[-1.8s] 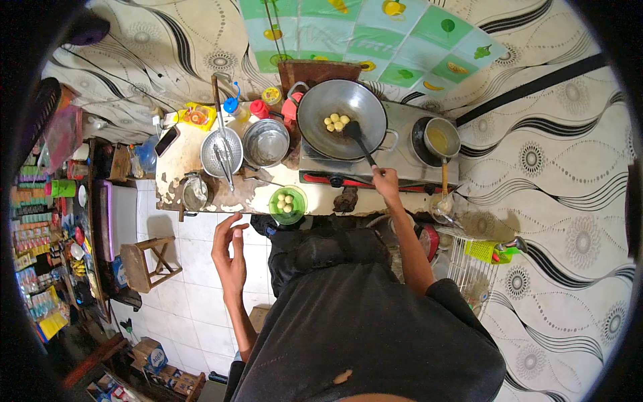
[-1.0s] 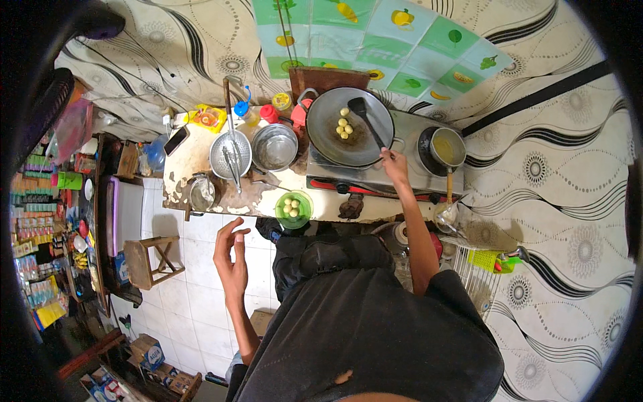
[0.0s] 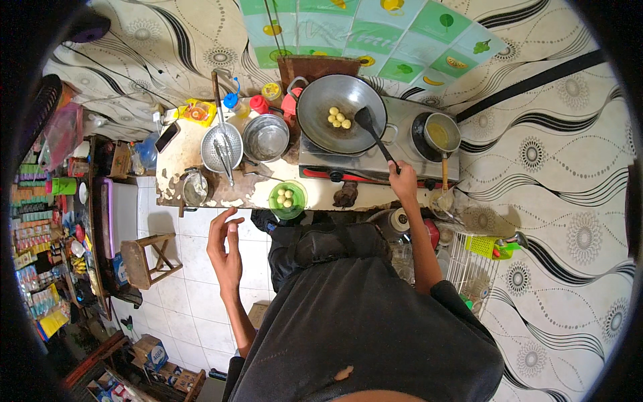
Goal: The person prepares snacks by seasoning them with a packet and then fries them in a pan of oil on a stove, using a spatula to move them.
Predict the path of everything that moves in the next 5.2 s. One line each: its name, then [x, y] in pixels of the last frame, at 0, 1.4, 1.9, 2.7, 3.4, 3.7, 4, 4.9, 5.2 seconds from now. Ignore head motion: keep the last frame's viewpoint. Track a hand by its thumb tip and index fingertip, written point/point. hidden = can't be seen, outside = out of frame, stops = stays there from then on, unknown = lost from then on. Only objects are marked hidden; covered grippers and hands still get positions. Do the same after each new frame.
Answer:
black spatula: [375, 136] [374, 127] [371, 132] [372, 132] [361, 136] [373, 141] [365, 136] [361, 137] [353, 127]
left hand: [233, 223]/[234, 210] [234, 223]/[234, 210] [227, 227]/[227, 214] [231, 223]/[232, 210] [225, 225]/[225, 211] stops
right hand: [389, 161]/[394, 171] [390, 150]/[392, 159] [395, 156]/[396, 163] [392, 151]/[398, 161] [388, 161]/[388, 167] [392, 161]/[396, 170] [386, 158]/[389, 164] [383, 162]/[384, 168] [375, 154]/[379, 163]

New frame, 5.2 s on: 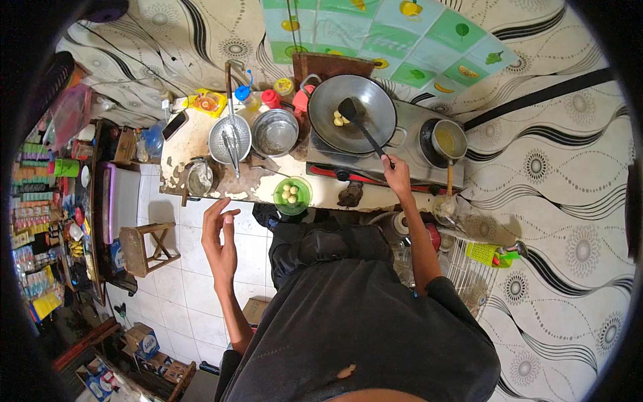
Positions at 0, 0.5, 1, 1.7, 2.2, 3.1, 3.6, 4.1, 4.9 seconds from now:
black spatula: [362, 128] [375, 128] [369, 128] [368, 133] [367, 133] [370, 134] [374, 131] [366, 129] [357, 130]
batch of yellow snack balls: [340, 119] [345, 118] [347, 116] [339, 120] [337, 119] [339, 120] [349, 119] [350, 117] [356, 118]
right hand: [382, 156]/[385, 165] [398, 157]/[401, 163] [387, 153]/[392, 153] [394, 156]/[397, 159] [389, 155]/[392, 158] [395, 161]/[398, 167] [397, 158]/[400, 163] [380, 148]/[385, 152] [378, 147]/[379, 154]

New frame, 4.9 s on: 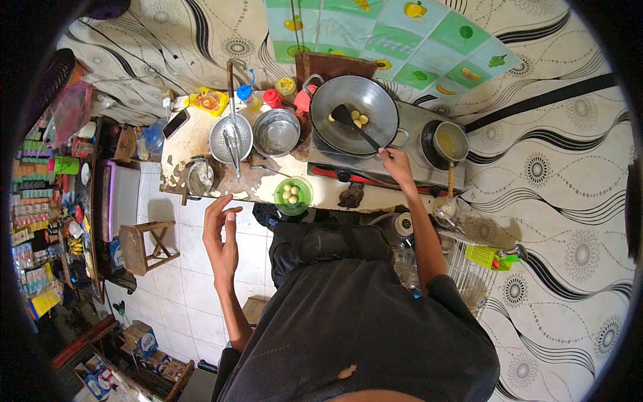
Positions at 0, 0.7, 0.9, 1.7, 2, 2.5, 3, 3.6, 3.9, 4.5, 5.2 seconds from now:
black spatula: [359, 131] [368, 130] [377, 130] [369, 122] [368, 124] [361, 124] [372, 126] [369, 123] [368, 127] [375, 119] [371, 119]
batch of yellow snack balls: [358, 119] [352, 121] [349, 119] [351, 117] [349, 118] [342, 123] [346, 121] [346, 122] [350, 122] stops
right hand: [379, 149]/[380, 155] [389, 149]/[390, 153] [393, 151]/[396, 158] [385, 147]/[390, 151] [387, 145]/[394, 148] [385, 137]/[389, 142] [395, 142]/[398, 146] [395, 142]/[397, 144] [390, 141]/[392, 142] [397, 139]/[401, 140] [394, 138]/[398, 138]

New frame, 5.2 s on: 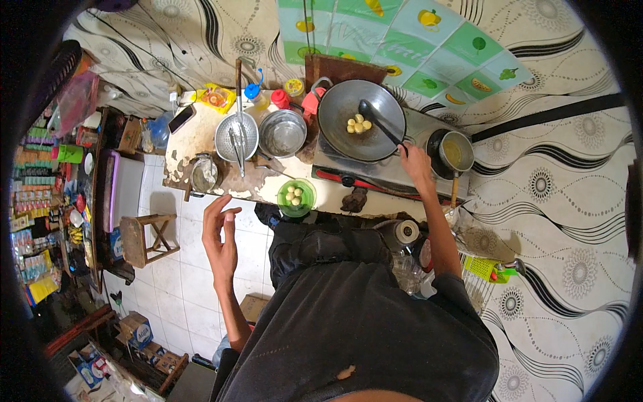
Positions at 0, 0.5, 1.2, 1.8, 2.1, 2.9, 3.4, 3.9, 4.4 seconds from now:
black spatula: [379, 125] [377, 131] [385, 131] [387, 132] [363, 145] [379, 160] [369, 158] [366, 141] [365, 143]
batch of yellow snack balls: [358, 124] [357, 126] [361, 124] [357, 126] [362, 124] [358, 124] [361, 121] [372, 124] [359, 122]
right hand: [401, 146]/[405, 145] [400, 155]/[405, 157] [402, 155]/[405, 157] [400, 160]/[402, 162] [385, 169]/[386, 176] [392, 188]/[389, 195] [377, 182]/[374, 189] [370, 166]/[365, 171] [368, 174]/[364, 182]

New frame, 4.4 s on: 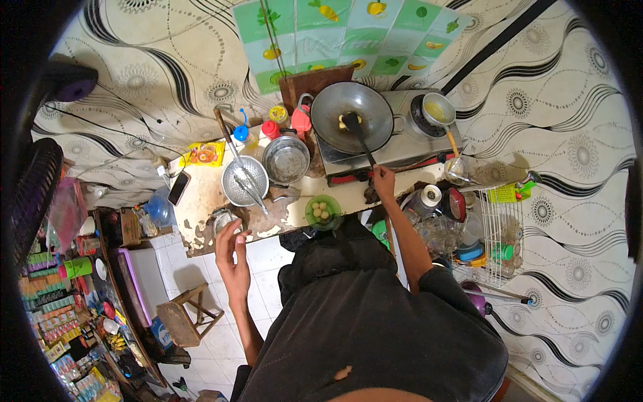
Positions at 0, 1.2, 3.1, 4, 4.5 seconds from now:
black spatula: [360, 138] [373, 137] [373, 135] [377, 131] [372, 144]
right hand: [375, 163]/[373, 171] [386, 161]/[388, 163] [390, 153]/[392, 156] [390, 151]/[391, 158] [387, 163]/[389, 166]

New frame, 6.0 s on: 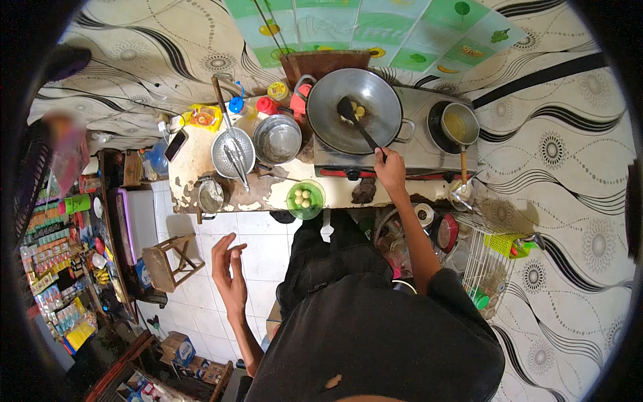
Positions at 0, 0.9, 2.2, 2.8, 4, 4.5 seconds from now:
black spatula: [358, 125] [365, 113] [371, 126] stops
left hand: [235, 250]/[234, 236] [248, 260]/[243, 247] [169, 277]/[177, 248] [198, 288]/[191, 272] [283, 293]/[293, 287] [224, 274]/[225, 268]
right hand: [379, 148]/[382, 155] [390, 140]/[392, 131] [160, 269]/[156, 248] [344, 235]/[346, 225] [331, 275]/[341, 263] [318, 263]/[324, 254]

